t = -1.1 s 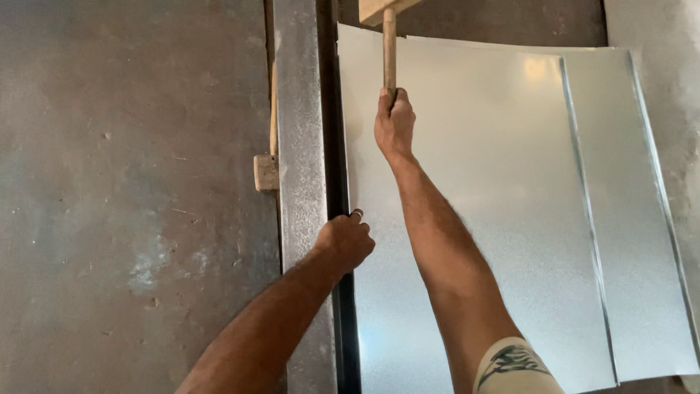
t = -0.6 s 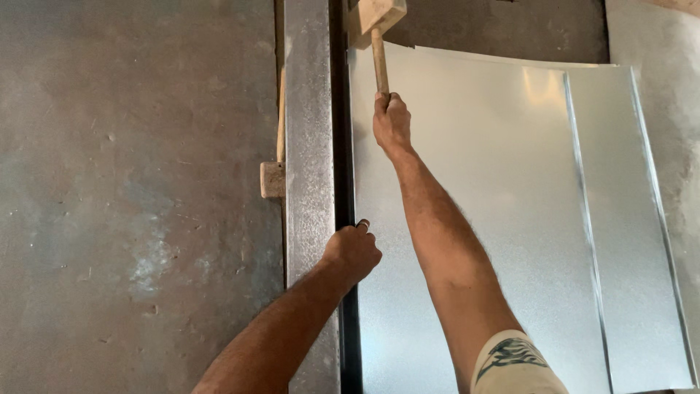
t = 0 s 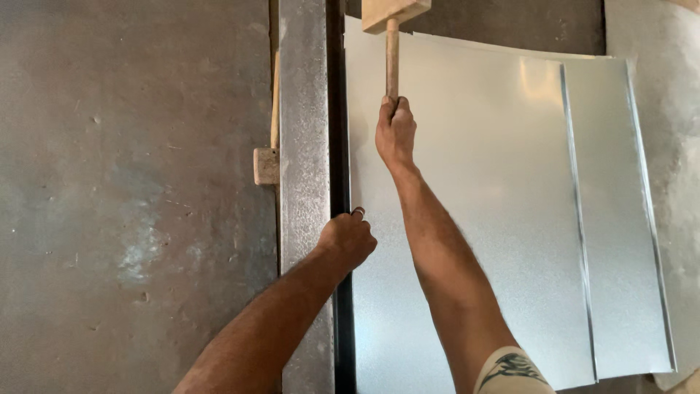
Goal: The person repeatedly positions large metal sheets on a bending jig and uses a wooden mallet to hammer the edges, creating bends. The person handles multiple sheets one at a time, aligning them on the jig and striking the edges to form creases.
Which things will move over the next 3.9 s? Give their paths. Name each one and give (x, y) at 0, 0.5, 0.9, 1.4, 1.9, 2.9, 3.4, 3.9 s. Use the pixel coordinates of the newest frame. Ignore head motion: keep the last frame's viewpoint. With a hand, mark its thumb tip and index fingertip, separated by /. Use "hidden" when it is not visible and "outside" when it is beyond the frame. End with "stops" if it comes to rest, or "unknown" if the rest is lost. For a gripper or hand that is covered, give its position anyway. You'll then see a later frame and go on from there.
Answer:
wooden mallet with a large pale head: (393, 20) (388, 51) (400, 41) (391, 46) (387, 85) (385, 167) (440, 199) (392, 234)
large galvanized metal sheet: (468, 213) (469, 212) (466, 213) (467, 213) (466, 214) (466, 221) (470, 234) (476, 248)
left hand: (348, 255)/(350, 247) (344, 253)/(350, 246) (341, 254)/(348, 245) (344, 254)/(351, 247) (346, 249)/(348, 245) (352, 247)/(351, 244) (354, 319)/(355, 315) (355, 328)/(352, 325)
right hand: (383, 98)/(381, 112) (384, 129)/(379, 143) (387, 111)/(377, 125) (386, 119)/(377, 135) (386, 160)/(379, 175) (390, 243)/(381, 257) (408, 280)/(399, 293) (395, 318)/(389, 327)

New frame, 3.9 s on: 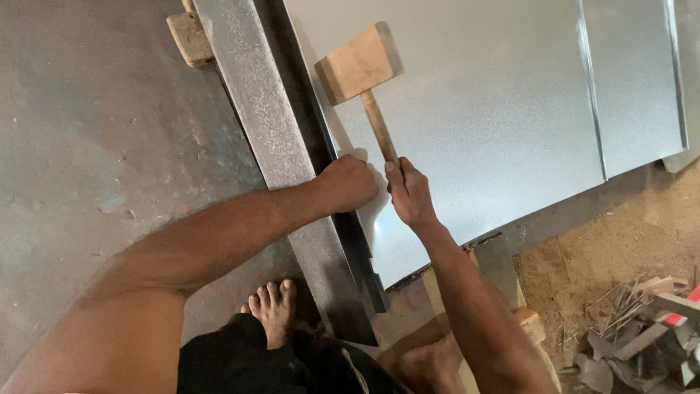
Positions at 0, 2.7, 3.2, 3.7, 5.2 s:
wooden mallet with a large pale head: (362, 79) (408, 283) (408, 289) (545, 319) (557, 320)
large galvanized metal sheet: (459, 66) hidden hidden hidden (596, 56)
right hand: (388, 166)/(386, 179) (415, 338)/(415, 344) (413, 344)/(414, 351) (534, 379)/outside (581, 197)/(574, 194)

